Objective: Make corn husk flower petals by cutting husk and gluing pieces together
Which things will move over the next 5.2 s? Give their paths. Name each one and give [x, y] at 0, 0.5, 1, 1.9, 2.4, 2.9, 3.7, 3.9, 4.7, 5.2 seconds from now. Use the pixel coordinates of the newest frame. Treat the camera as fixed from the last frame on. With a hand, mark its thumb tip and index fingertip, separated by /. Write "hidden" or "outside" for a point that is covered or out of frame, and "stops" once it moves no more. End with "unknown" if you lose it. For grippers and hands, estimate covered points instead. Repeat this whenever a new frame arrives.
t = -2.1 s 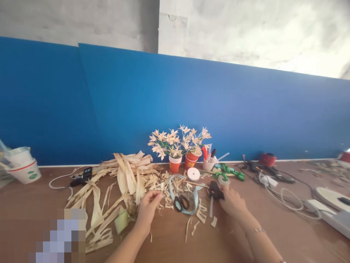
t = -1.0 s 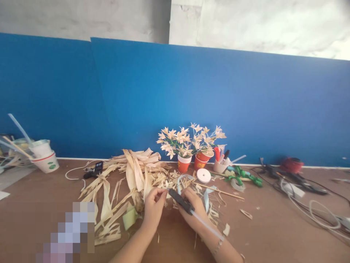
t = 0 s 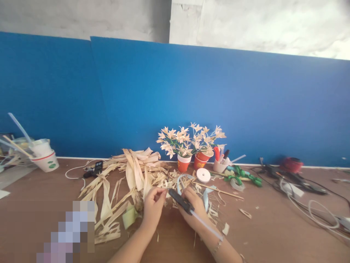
black hot glue gun: [181, 201] [181, 201] [181, 201] [180, 200] [191, 200] [229, 196] [232, 199] stops
small corn husk flower piece: [166, 188] [166, 189] [166, 189] [166, 188] [167, 190] [155, 182] [157, 182] [157, 182] [160, 186] [161, 186]
left hand: [167, 191]/[167, 194] [167, 191]/[167, 194] [167, 191]/[167, 194] [165, 190]/[167, 193] [167, 192]/[168, 194] [158, 186]/[157, 188] [160, 186]/[159, 188] [160, 185]/[159, 188] [161, 186]/[161, 186] [162, 188]/[163, 188]
right hand: [182, 203]/[184, 205] [183, 203]/[185, 205] [182, 203]/[184, 205] [184, 203]/[184, 203] [192, 204]/[191, 201] [239, 205]/[236, 197] [168, 192]/[165, 190] [168, 193]/[164, 192] [167, 184]/[165, 186] [167, 184]/[166, 186]

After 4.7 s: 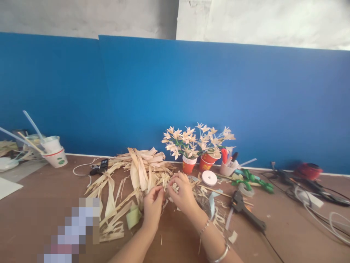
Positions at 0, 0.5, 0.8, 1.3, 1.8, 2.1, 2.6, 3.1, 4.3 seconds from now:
left hand: [165, 187]/[165, 187] [166, 189]/[167, 189] [166, 190]/[167, 190] [166, 189]/[167, 190] [169, 192]/[168, 194] [170, 193]/[167, 196] [170, 191]/[168, 189] [171, 191]/[170, 192] [167, 189]/[166, 192]

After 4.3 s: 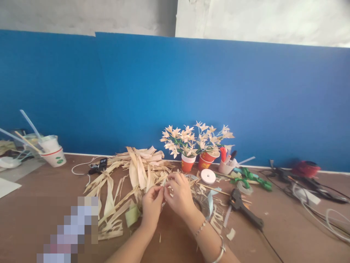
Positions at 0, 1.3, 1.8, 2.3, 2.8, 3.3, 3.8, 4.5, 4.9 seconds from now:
black hot glue gun: [239, 203] [239, 203] [239, 203] [236, 202] [221, 188] [190, 181] [191, 181] [182, 198] [180, 199]
small corn husk flower piece: [164, 186] [172, 190] [174, 191] [172, 190] [172, 191] [174, 193] [174, 194] [166, 186] [166, 187]
left hand: [166, 187]/[165, 190] [174, 193]/[173, 195] [174, 195]/[172, 198] [172, 193]/[172, 195] [173, 193]/[172, 194] [176, 196]/[174, 198] [177, 196]/[174, 199] [166, 189]/[167, 192] [167, 189]/[167, 192]
right hand: [169, 188]/[165, 188] [182, 184]/[183, 194] [178, 189]/[177, 192] [245, 209]/[245, 207] [211, 190]/[212, 189] [179, 190]/[183, 189] [178, 188]/[182, 187] [178, 201]/[177, 203] [180, 205]/[177, 205]

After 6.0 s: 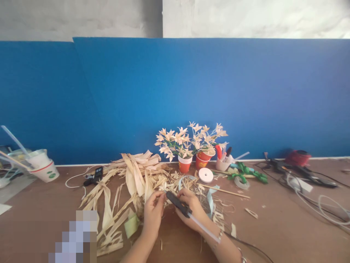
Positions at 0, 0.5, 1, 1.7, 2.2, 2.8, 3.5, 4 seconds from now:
black hot glue gun: [179, 204] [179, 204] [179, 204] [178, 205] [189, 196] [230, 193] [234, 199] [234, 199]
right hand: [180, 209]/[177, 210] [180, 208]/[178, 210] [180, 208]/[177, 211] [180, 210]/[176, 211] [186, 198]/[187, 197] [234, 196]/[230, 191] [172, 201]/[170, 203] [172, 200]/[166, 199]

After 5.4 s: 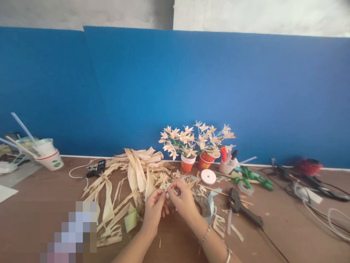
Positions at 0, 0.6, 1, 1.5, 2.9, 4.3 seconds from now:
right hand: [171, 189]/[170, 191] [172, 190]/[169, 191] [171, 191]/[168, 192] [171, 189]/[168, 189] [174, 191]/[172, 195] [175, 184]/[177, 189]

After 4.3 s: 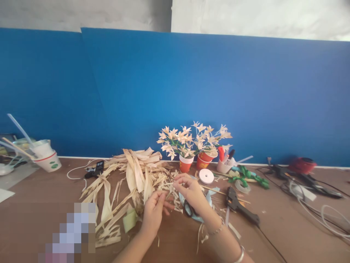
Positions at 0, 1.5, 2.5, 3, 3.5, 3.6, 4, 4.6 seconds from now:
black hot glue gun: [235, 202] hidden [181, 205] stops

